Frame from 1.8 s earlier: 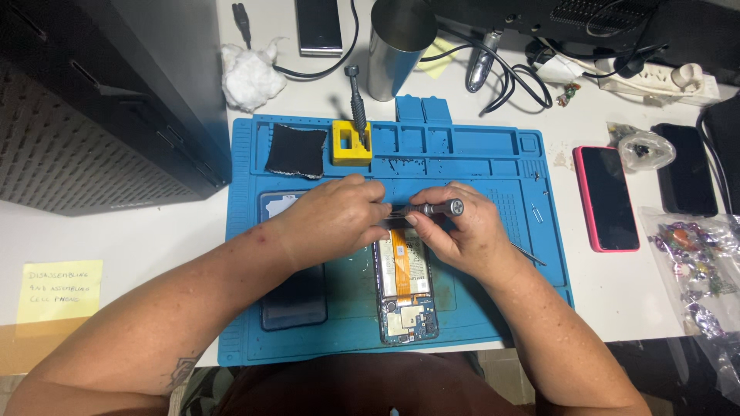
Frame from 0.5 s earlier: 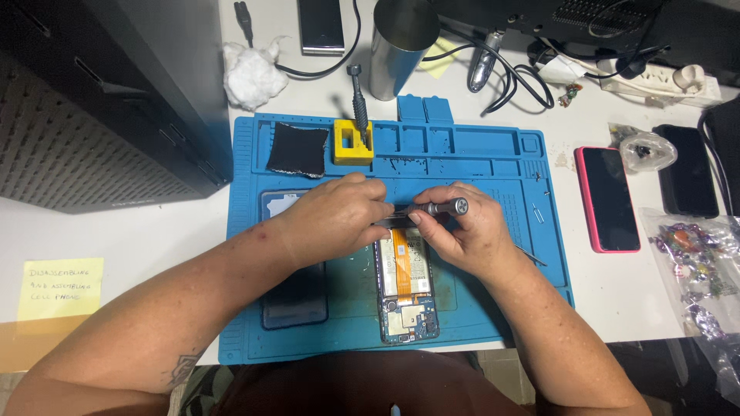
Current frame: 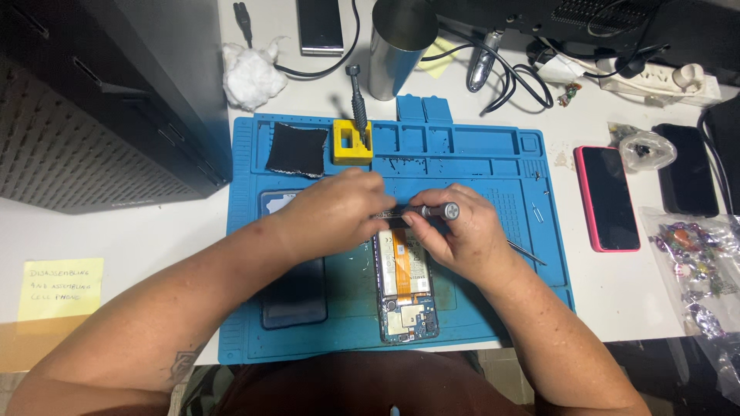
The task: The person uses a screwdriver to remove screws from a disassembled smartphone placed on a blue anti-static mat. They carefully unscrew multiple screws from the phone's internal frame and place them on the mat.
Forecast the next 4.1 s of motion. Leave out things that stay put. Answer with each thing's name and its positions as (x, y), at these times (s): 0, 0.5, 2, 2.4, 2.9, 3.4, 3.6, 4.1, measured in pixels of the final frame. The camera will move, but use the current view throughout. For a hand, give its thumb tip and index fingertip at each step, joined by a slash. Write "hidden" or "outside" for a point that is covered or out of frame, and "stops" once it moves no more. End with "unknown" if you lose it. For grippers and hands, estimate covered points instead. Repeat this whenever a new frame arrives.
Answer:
dark metal precision screwdriver with silver cap: (421, 213) (431, 203) (416, 182) (416, 187) (449, 177) (484, 202) (476, 212) (468, 212)
left hand: (384, 226)/(386, 209) (426, 209)/(428, 201) (416, 187)/(418, 185) (421, 195)/(418, 191) (384, 203)/(392, 204) (379, 222)/(391, 217) (382, 223)/(392, 222) (381, 223)/(384, 224)
right hand: (406, 213)/(411, 201) (407, 204)/(424, 201) (388, 214)/(391, 189) (390, 216)/(412, 195) (424, 187)/(429, 185) (457, 213)/(463, 210) (450, 222)/(458, 220) (447, 223)/(453, 218)

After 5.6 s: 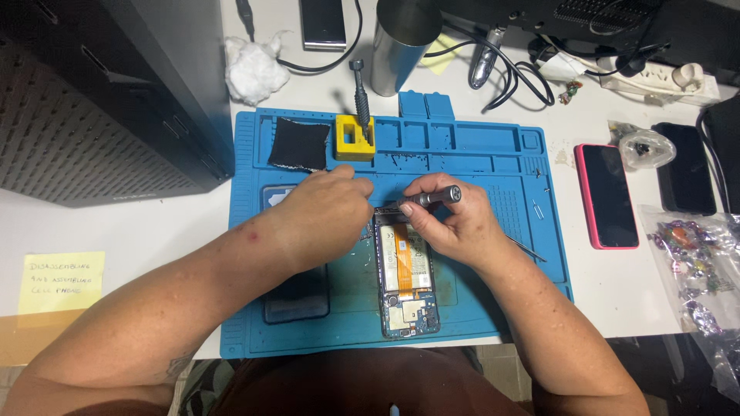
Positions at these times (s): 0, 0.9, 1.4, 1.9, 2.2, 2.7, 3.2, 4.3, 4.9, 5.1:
left hand: (354, 211)/(353, 222) (354, 210)/(353, 224) (353, 213)/(354, 220) (353, 214)/(357, 223) (353, 213)/(357, 223) (354, 214)/(356, 224) (353, 217)/(357, 223) (351, 220)/(354, 223) (412, 203)/(410, 190) (408, 196)/(408, 193)
right hand: (404, 201)/(408, 195) (401, 205)/(404, 197) (399, 205)/(403, 197) (400, 201)/(403, 195) (404, 202)/(407, 195) (401, 204)/(405, 197) (401, 205)/(404, 197) (399, 206)/(403, 198) (388, 204)/(397, 190) (387, 211)/(401, 196)

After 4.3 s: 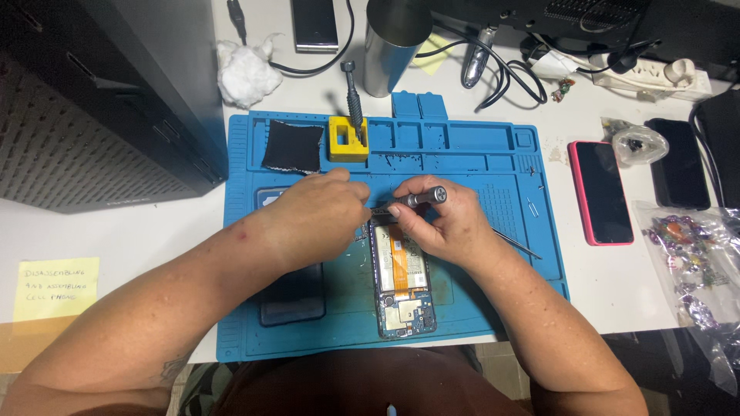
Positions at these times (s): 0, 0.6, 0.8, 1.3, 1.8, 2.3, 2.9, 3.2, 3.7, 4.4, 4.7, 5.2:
dark metal precision screwdriver with silver cap: (412, 200) (412, 198) (414, 196) (398, 191) (395, 189) (397, 192) (402, 191) (423, 174) (501, 215) (488, 217) (488, 217) (476, 208)
left hand: (346, 221)/(348, 224) (405, 203)/(403, 190) (401, 196)/(401, 194) (399, 196)/(398, 192) (399, 194)/(398, 191) (396, 204)/(397, 191) (398, 200)/(412, 175) (393, 195)/(404, 164) (352, 221)/(357, 224) (355, 222)/(363, 219) (356, 223)/(358, 225) (345, 224)/(349, 233)
right hand: (393, 207)/(397, 198) (382, 204)/(391, 190) (381, 211)/(395, 197) (375, 213)/(389, 200) (371, 212)/(392, 199) (374, 213)/(390, 198) (369, 213)/(378, 191) (397, 194)/(407, 197) (473, 224)/(476, 217) (462, 229)/(460, 225) (461, 223)/(459, 219) (450, 212)/(448, 207)

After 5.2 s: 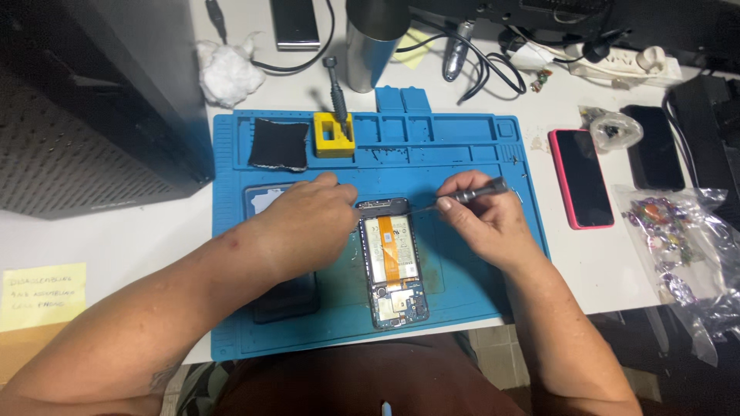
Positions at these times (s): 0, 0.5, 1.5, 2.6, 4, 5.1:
dark metal precision screwdriver with silver cap: (462, 196) (410, 182) (403, 184) (403, 186) (403, 192) (390, 189)
left hand: (336, 218)/(340, 227) (331, 221)/(336, 236) (330, 222)/(334, 240) (336, 218)/(341, 235) (332, 218)/(341, 230) (389, 196)/(386, 186)
right hand: (438, 201)/(436, 196) (389, 186)/(394, 191) (380, 187)/(387, 192) (380, 188)/(388, 193) (378, 192)/(387, 194) (363, 207)/(388, 204)

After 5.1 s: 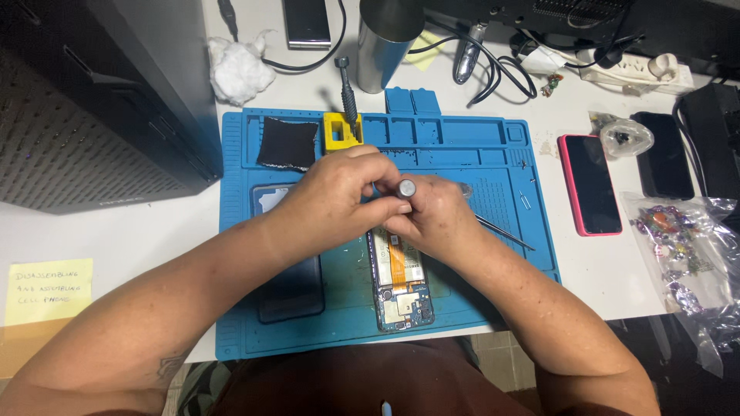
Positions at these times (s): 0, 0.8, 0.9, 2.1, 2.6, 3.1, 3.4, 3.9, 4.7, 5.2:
dark metal precision screwdriver with silver cap: (399, 192) (389, 189) (385, 185) (389, 194) (407, 186) (497, 193) (492, 205) (489, 210) (490, 207) (451, 211)
left hand: (399, 199)/(396, 188) (394, 196)/(390, 192) (389, 192)/(388, 187) (381, 210)/(398, 191) (374, 190)/(386, 170) (359, 220)/(360, 231) (362, 226)/(359, 235) (361, 226)/(361, 233) (366, 229)/(372, 230) (367, 231)/(382, 223)
right hand: (371, 208)/(396, 206) (370, 218)/(380, 199) (366, 223)/(369, 201) (364, 226)/(367, 208) (376, 193)/(398, 202) (470, 190)/(463, 188) (465, 205)/(467, 203) (466, 213)/(467, 214) (464, 209)/(463, 204) (435, 211)/(438, 201)

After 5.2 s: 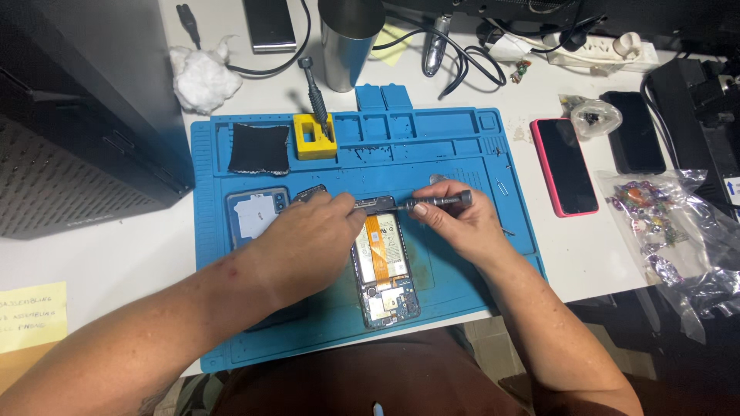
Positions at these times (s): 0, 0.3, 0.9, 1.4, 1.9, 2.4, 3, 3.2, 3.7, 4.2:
left hand: (346, 230)/(362, 221) (344, 233)/(362, 219) (346, 234)/(365, 219) (348, 230)/(376, 214) (350, 231)/(378, 215) (350, 231)/(376, 212) (345, 231)/(375, 208) stops
right hand: (414, 205)/(417, 194) (412, 207)/(415, 195) (409, 207)/(414, 195) (404, 210)/(411, 201) (404, 212)/(411, 203) (407, 211)/(413, 204) (408, 209)/(414, 203) (408, 210)/(414, 204) (407, 212)/(412, 205) (398, 210)/(404, 204)

